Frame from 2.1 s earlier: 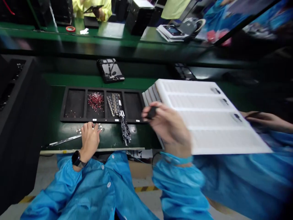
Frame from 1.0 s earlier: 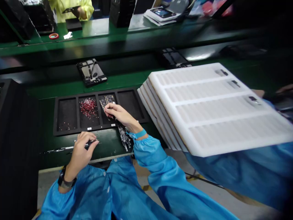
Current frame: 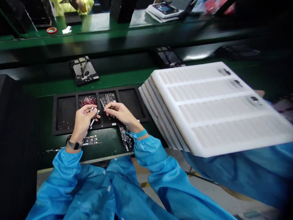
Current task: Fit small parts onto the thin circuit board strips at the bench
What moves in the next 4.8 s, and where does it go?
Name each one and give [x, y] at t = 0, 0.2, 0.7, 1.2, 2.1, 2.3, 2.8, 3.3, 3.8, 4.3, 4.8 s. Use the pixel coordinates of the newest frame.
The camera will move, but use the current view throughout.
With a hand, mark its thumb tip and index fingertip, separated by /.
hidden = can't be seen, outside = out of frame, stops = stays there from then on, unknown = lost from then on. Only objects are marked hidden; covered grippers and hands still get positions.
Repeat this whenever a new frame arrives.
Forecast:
thin circuit board strip with ribbon cable: [94, 119] [94, 119] [97, 122] [97, 122] [96, 122] [95, 121] [71, 101] [50, 98] [61, 97] [75, 100] [81, 100]
left hand: [99, 110]/[97, 107] [99, 109]/[97, 107] [102, 112]/[99, 110] [102, 113]/[98, 111] [100, 112]/[96, 111] [99, 111]/[95, 110] [60, 98]/[55, 90] [49, 102]/[43, 99] [61, 101]/[56, 100] [76, 104]/[71, 102] [81, 106]/[76, 102]
right hand: [104, 110]/[105, 111] [102, 111]/[105, 113] [100, 116]/[103, 119] [99, 116]/[102, 118] [98, 115]/[102, 115] [98, 113]/[104, 113] [100, 110]/[103, 110] [90, 107]/[89, 106] [85, 105]/[86, 105] [87, 113]/[90, 112] [88, 113]/[89, 114]

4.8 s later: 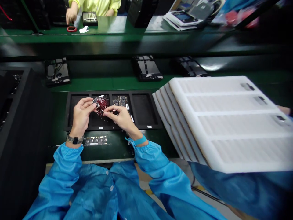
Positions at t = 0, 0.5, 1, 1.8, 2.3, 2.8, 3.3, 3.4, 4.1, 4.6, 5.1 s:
thin circuit board strip with ribbon cable: [98, 98] [103, 103] [104, 104] [105, 106] [105, 106] [99, 93] hidden hidden hidden hidden hidden
left hand: [98, 104]/[93, 100] [105, 108]/[100, 105] [105, 108]/[100, 107] [107, 111]/[100, 109] [106, 112]/[100, 111] [99, 97]/[95, 93] [125, 67]/[125, 69] [125, 72]/[125, 75] [102, 131]/[104, 127] [103, 141]/[106, 139] [104, 140]/[105, 143]
right hand: [103, 112]/[103, 113] [105, 110]/[106, 112] [105, 111]/[106, 113] [106, 114]/[107, 115] [105, 116]/[107, 117] [117, 104]/[115, 103] [134, 93]/[131, 93] [133, 93]/[131, 93] [123, 101]/[121, 98] [117, 104]/[117, 104] [116, 104]/[115, 106]

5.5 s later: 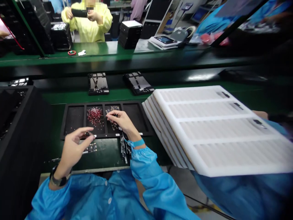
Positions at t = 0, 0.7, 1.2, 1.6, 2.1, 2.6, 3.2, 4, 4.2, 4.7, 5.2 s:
thin circuit board strip with ribbon cable: [86, 136] [97, 124] [99, 127] [98, 129] [97, 129] [98, 128] [68, 104] [81, 109] [86, 112] [92, 112] [92, 113]
left hand: [94, 135]/[93, 129] [101, 117]/[98, 115] [102, 119]/[100, 117] [103, 121]/[100, 119] [102, 121]/[99, 120] [97, 120]/[94, 119] [66, 112]/[62, 108] [81, 114]/[78, 112] [87, 116]/[84, 114] [91, 118]/[88, 116] [92, 119]/[89, 117]
right hand: [106, 116]/[106, 117] [103, 120]/[104, 123] [101, 122]/[102, 125] [100, 124]/[102, 125] [99, 124]/[101, 125] [100, 121]/[102, 120] [91, 116]/[93, 116] [90, 116]/[91, 117] [90, 119]/[91, 121] [93, 122]/[93, 125] [92, 122]/[94, 123]

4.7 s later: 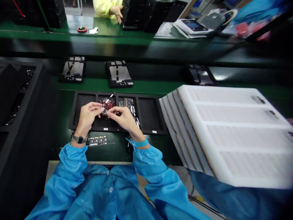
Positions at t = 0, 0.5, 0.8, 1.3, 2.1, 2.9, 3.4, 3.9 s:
thin circuit board strip with ribbon cable: [107, 103] [107, 103] [107, 103] [90, 94] hidden hidden hidden hidden
thin circuit board strip with ribbon cable: hidden hidden hidden hidden hidden hidden [101, 142] [102, 127]
left hand: [105, 109]/[102, 106] [106, 110]/[102, 108] [106, 110]/[102, 108] [92, 96]/[89, 91] [105, 80]/[107, 81] [103, 140]/[104, 137] [103, 141]/[104, 142] [110, 121]/[105, 115]
right hand: [107, 113]/[106, 116] [106, 113]/[106, 115] [106, 114]/[106, 115] [128, 113]/[124, 107] [138, 103]/[134, 103] [125, 114]/[124, 114] [123, 115]/[123, 117] [120, 120]/[120, 121]

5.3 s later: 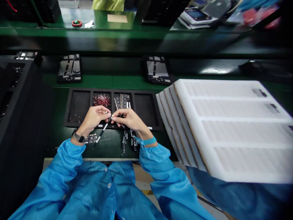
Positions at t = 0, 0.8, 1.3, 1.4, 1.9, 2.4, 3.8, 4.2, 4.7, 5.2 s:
thin circuit board strip with ribbon cable: [107, 125] [100, 116] [75, 94] [75, 93] [71, 90] [76, 90] [92, 97] [93, 98] [96, 99] [92, 97]
left hand: [115, 116]/[110, 113] [96, 104]/[95, 101] [66, 92]/[65, 93] [66, 92]/[65, 93] [65, 93]/[61, 90] [74, 96]/[71, 89] [95, 103]/[90, 101] [96, 104]/[91, 103] [97, 107]/[93, 104] [93, 102]/[89, 99]
right hand: [111, 119]/[112, 120] [113, 104]/[113, 105] [105, 115]/[102, 115] [103, 112]/[102, 111] [99, 105]/[99, 106] [97, 105]/[96, 107] [97, 105]/[96, 107] [97, 106]/[97, 108] [96, 108]/[98, 109] [96, 111]/[96, 110]

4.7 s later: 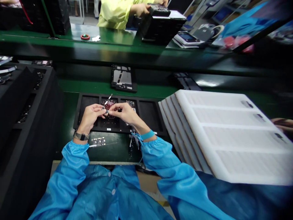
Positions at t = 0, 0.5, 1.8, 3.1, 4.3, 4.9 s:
thin circuit board strip with ribbon cable: [107, 104] [104, 102] [112, 75] hidden hidden hidden
thin circuit board strip with ribbon cable: hidden hidden hidden [100, 142] [103, 137] [115, 131]
left hand: [108, 111]/[104, 108] [106, 106]/[101, 104] [108, 79]/[107, 75] [103, 142]/[102, 136] [110, 130]/[107, 126] [124, 122]/[116, 119]
right hand: [108, 112]/[108, 113] [106, 115]/[106, 114] [115, 112]/[113, 113] [130, 110]/[129, 112] [119, 127]/[117, 130] [120, 125]/[119, 128]

